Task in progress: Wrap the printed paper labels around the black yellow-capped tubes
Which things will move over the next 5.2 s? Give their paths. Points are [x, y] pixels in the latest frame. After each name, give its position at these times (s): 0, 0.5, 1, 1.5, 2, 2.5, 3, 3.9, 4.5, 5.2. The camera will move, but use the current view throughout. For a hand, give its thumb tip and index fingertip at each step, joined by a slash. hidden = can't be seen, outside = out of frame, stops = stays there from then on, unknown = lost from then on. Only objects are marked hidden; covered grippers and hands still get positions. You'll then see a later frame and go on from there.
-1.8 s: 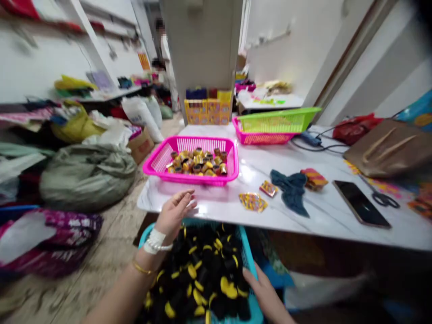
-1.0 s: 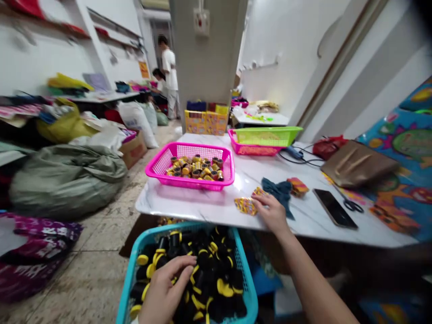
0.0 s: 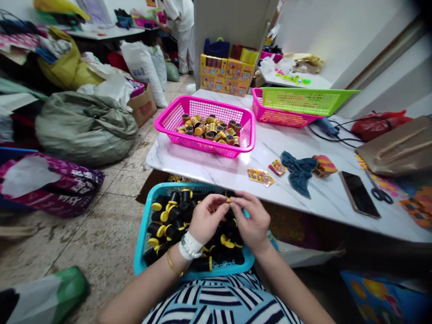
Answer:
printed yellow label: [228, 201] [216, 227] [217, 220] [212, 219] [209, 225] [200, 219] [200, 216] [208, 215] [212, 217] [213, 215]
left hand: [228, 205]/[226, 202] [215, 218]/[215, 204] [208, 220]/[211, 225] [212, 225]/[212, 221] [205, 227]/[205, 229] [198, 218]/[198, 218] [198, 214]/[197, 215] [207, 213]/[204, 215] [213, 212]/[210, 218] [209, 213]/[208, 208]
right hand: [237, 203]/[233, 197] [219, 222]/[218, 226] [223, 212]/[219, 226] [218, 221]/[215, 227] [211, 228]/[208, 228] [216, 226]/[211, 213] [229, 225]/[222, 212] [233, 228]/[233, 217] [226, 225]/[223, 216] [225, 229]/[228, 219]

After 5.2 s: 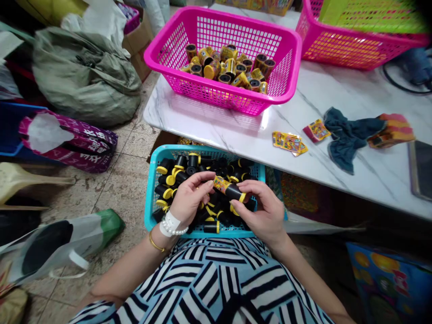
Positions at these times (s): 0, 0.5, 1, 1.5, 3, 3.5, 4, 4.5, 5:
printed yellow label: [221, 184] [220, 190] [217, 194] [217, 193] [225, 193] [229, 192] [223, 170] [270, 57] [270, 57]
black yellow-capped tube: [235, 193] [233, 194] [233, 200] [229, 200] [227, 193] [230, 193] [225, 174] [269, 57] [269, 57]
left hand: [216, 183]/[216, 176] [228, 199]/[229, 188] [231, 200]/[233, 189] [229, 199]/[227, 194] [233, 200]/[235, 188] [232, 182]/[228, 193] [223, 170]/[225, 176] [215, 209]/[218, 199] [236, 200]/[239, 199]
right hand: [235, 201]/[239, 191] [238, 205]/[232, 200] [234, 207]/[240, 196] [237, 209]/[236, 201] [234, 197]/[234, 185] [237, 201]/[237, 184] [233, 172]/[231, 168] [286, 135]/[286, 129] [295, 135]/[291, 133]

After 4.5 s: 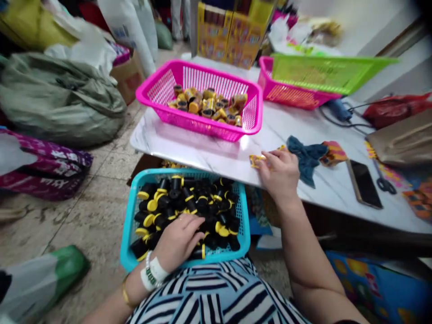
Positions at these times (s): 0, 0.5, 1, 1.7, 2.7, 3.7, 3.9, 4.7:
printed yellow label: hidden [265, 160] [219, 202] [214, 210] [225, 228] [201, 248] [202, 258] [186, 281]
printed yellow label: hidden hidden [214, 195] [212, 196] [211, 209] stops
left hand: [203, 233]/[206, 222] [223, 222]/[226, 220] [221, 209]/[221, 207] [212, 202]/[206, 209] [224, 226]/[219, 233] [192, 256]/[198, 247] [186, 263]/[191, 260] [181, 286]/[183, 280]
right hand: [260, 159]/[260, 154] [267, 158]/[265, 157] [218, 216]/[213, 209] [225, 205]/[219, 197] [224, 226]/[224, 232] [208, 241]/[209, 253] [208, 252]/[208, 264] [192, 289]/[193, 292]

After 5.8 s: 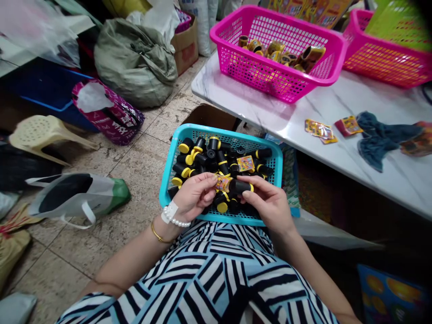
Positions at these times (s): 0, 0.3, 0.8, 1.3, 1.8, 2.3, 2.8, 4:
printed yellow label: [223, 184] [224, 186] [225, 186] [229, 186] [229, 181] [233, 189] [240, 182] [241, 187]
left hand: [223, 179]/[217, 183] [223, 179]/[219, 183] [224, 180]/[220, 187] [224, 179]/[221, 177] [245, 191]/[241, 185] [241, 191]/[239, 186] [241, 181]/[239, 178] [246, 177]/[240, 190]
right hand: [242, 194]/[238, 180] [238, 194]/[232, 178] [237, 193]/[235, 183] [242, 199]/[247, 188] [232, 195]/[237, 173] [239, 200]/[244, 188] [244, 193]/[250, 181] [250, 191]/[251, 188]

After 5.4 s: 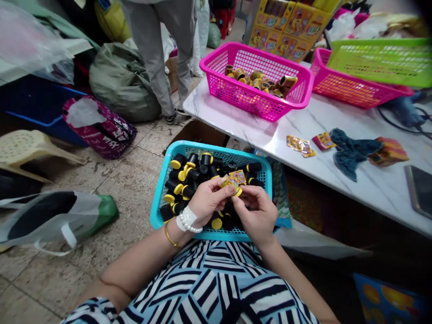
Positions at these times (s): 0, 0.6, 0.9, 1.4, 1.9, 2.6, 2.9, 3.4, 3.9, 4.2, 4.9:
printed yellow label: [231, 185] [226, 184] [229, 185] [233, 191] [222, 186] [270, 79] stops
black yellow-capped tube: [234, 187] [230, 186] [232, 186] [235, 193] [222, 187] [271, 76] stops
printed yellow label: [238, 177] [238, 177] [238, 177] [238, 177] [238, 177] [238, 177] [239, 176] [224, 190] [221, 186] [217, 185] [182, 185]
left hand: [238, 185]/[233, 189] [237, 182]/[231, 182] [243, 189]/[237, 183] [242, 181]/[235, 189] [223, 172]/[223, 181] [196, 187]/[198, 185] [212, 187]/[212, 185] [222, 185]/[218, 193] [212, 194]/[217, 193] [212, 193]/[212, 196] [181, 180]/[181, 184]
right hand: [234, 198]/[240, 190] [236, 197]/[241, 189] [246, 191]/[241, 191] [243, 200]/[245, 192] [223, 193]/[220, 190] [245, 163]/[238, 157] [240, 176]/[237, 177] [224, 188]/[226, 194] [227, 184]/[223, 194] [220, 191]/[217, 191] [203, 174]/[202, 176]

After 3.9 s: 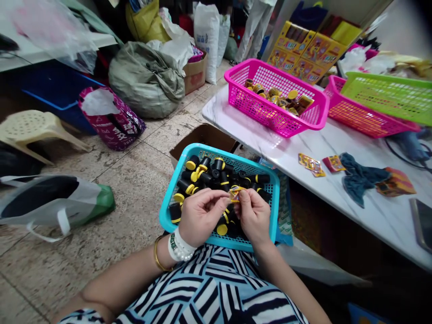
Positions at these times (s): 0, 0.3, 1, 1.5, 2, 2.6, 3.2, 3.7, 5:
printed yellow label: [234, 193] [229, 192] [196, 186] [199, 183] [220, 182] [224, 186] [237, 186] [234, 190] [254, 204]
black yellow-capped tube: hidden hidden hidden [224, 185] [237, 184] [240, 189] [242, 187] [237, 191] [259, 207]
left hand: [228, 199]/[231, 199] [226, 199]/[225, 202] [198, 182]/[195, 185] [198, 182]/[194, 183] [224, 183]/[221, 182] [222, 183]/[219, 174] [240, 184]/[239, 177] [246, 193]/[246, 185] [260, 211]/[269, 205]
right hand: [241, 192]/[235, 201] [233, 197]/[229, 198] [217, 179]/[215, 181] [223, 189]/[219, 176] [237, 187]/[241, 180] [234, 194]/[246, 185] [245, 195]/[247, 184] [240, 201]/[246, 191] [265, 208]/[259, 208]

